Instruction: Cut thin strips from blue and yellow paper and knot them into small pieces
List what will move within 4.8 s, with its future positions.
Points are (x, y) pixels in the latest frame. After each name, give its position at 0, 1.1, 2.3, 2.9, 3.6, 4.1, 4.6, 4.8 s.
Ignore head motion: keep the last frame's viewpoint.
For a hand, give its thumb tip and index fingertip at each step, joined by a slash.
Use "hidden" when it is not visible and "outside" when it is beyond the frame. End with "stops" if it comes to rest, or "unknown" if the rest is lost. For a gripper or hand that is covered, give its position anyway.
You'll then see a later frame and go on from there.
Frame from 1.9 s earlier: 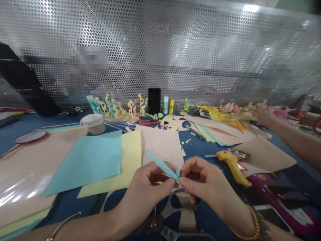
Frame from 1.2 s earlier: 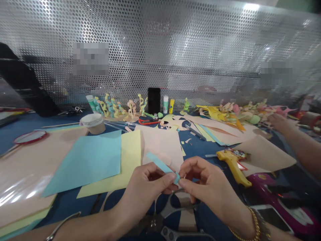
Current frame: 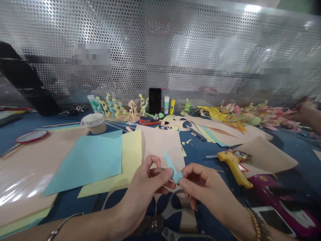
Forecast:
light blue paper strip: (174, 171) (181, 176) (178, 177) (178, 176) (177, 177) (177, 179) (175, 184) (175, 182)
left hand: (173, 167)/(162, 170) (176, 174)/(179, 182) (178, 177)/(178, 186) (177, 177)/(178, 181) (176, 178)/(175, 183) (176, 176)/(176, 183) (179, 180)/(179, 183) (178, 175)/(180, 187)

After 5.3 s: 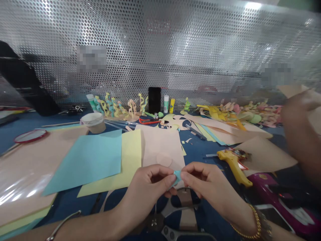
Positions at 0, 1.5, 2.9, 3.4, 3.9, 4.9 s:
left hand: (178, 176)/(178, 181) (180, 180)/(178, 173) (180, 182)/(180, 179) (177, 177)/(177, 171) (178, 177)/(176, 170) (181, 181)/(180, 178)

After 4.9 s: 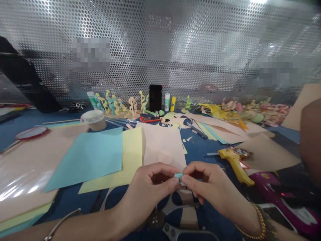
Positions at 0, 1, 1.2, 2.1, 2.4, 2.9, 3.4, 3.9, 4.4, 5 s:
light blue paper strip: (179, 176) (180, 183) (180, 186) (170, 170) (163, 151) (157, 158) (157, 155) stops
left hand: (182, 179)/(181, 176) (181, 179)/(177, 170) (181, 182)/(179, 173) (172, 165)/(170, 156) (163, 149)/(162, 142) (155, 153)/(157, 148) (156, 152)/(156, 145) (156, 151)/(156, 145) (157, 152)/(154, 150) (157, 149)/(153, 148)
right hand: (180, 176)/(181, 181) (181, 186)/(185, 185) (181, 190)/(186, 189) (172, 175)/(176, 175) (162, 154)/(166, 155) (163, 162)/(158, 160) (159, 157)/(160, 158) (157, 154)/(160, 155) (156, 155)/(161, 155) (157, 153)/(160, 152)

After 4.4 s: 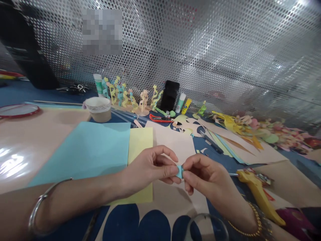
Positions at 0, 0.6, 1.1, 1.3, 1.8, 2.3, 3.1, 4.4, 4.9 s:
light blue paper strip: (180, 171) (180, 168) (180, 169) (180, 170) (180, 168) (181, 167) (181, 168) (181, 168) (182, 164)
left hand: (182, 169)/(176, 163) (182, 164)/(174, 160) (182, 168)/(174, 162) (181, 171)/(175, 162) (181, 168)/(180, 164) (180, 167)/(181, 173) (180, 166)/(182, 174) (180, 163)/(185, 172) (181, 170)/(178, 156)
right hand: (181, 173)/(185, 172) (182, 171)/(183, 168) (183, 172)/(186, 167) (182, 173)/(186, 167) (180, 171)/(181, 178) (182, 170)/(184, 178) (180, 172)/(184, 181) (181, 171)/(183, 180) (182, 167)/(183, 178)

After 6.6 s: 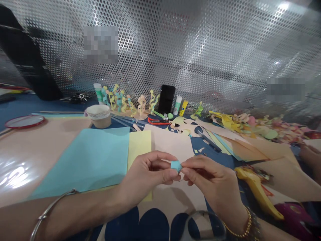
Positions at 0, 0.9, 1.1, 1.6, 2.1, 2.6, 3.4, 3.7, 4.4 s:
left hand: (180, 172)/(176, 162) (181, 172)/(177, 162) (181, 172)/(176, 162) (181, 172)/(176, 165) (181, 173)/(177, 166) (178, 169)/(181, 159) (178, 173)/(183, 163) (179, 173)/(182, 165) (178, 172)/(177, 163)
right hand: (183, 170)/(180, 168) (184, 171)/(182, 171) (184, 170)/(182, 171) (185, 172)/(182, 172) (185, 173)/(183, 176) (188, 168)/(184, 169) (186, 175)/(181, 174) (185, 174)/(180, 173) (185, 176)/(183, 174)

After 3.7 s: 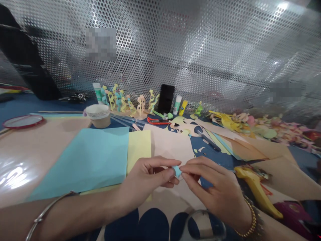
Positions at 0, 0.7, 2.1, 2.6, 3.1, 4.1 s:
left hand: (179, 172)/(182, 165) (178, 171)/(176, 163) (179, 180)/(178, 168) (180, 179)/(177, 167) (179, 172)/(179, 166) (178, 170)/(178, 168)

